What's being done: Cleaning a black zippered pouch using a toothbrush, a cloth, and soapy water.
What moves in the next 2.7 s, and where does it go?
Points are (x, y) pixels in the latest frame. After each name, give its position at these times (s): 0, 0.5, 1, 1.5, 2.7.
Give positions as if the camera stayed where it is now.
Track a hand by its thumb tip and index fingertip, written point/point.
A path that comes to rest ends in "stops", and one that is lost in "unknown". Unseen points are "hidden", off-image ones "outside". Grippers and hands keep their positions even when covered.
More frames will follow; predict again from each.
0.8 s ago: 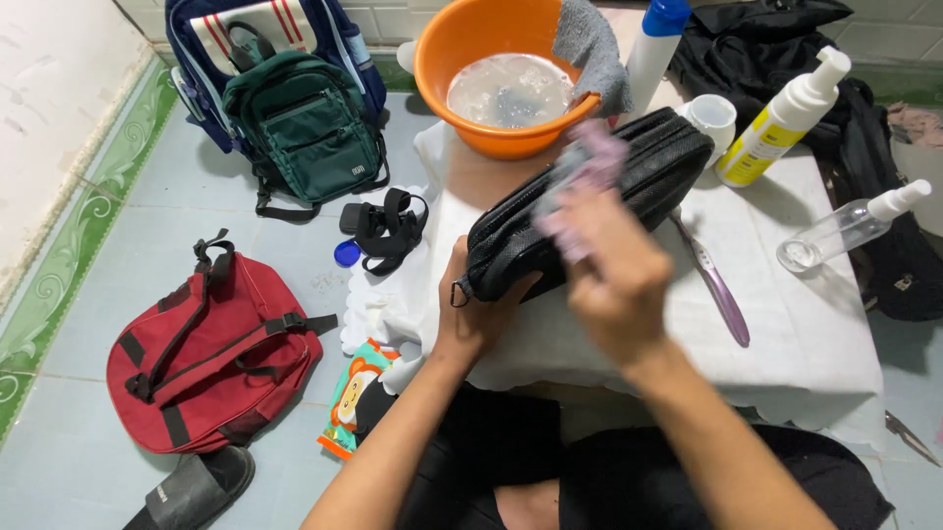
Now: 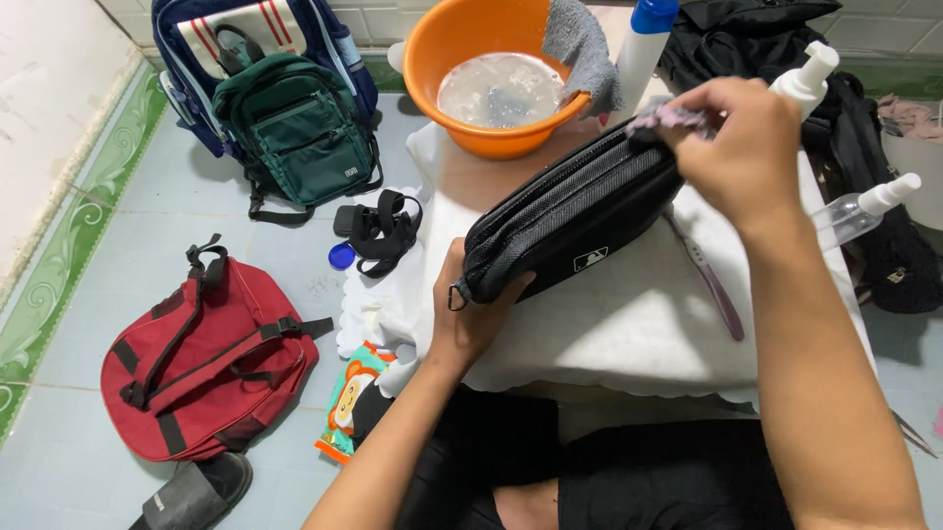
black zippered pouch: (578, 212) (575, 210) (580, 194) (572, 210) (592, 197)
pink and grey cloth: (670, 121) (651, 111) (454, 256) (652, 131) (462, 273)
right hand: (675, 120)/(675, 110) (671, 111)/(657, 86) (472, 265)/(434, 267) (670, 123)/(640, 114) (463, 268)/(456, 268)

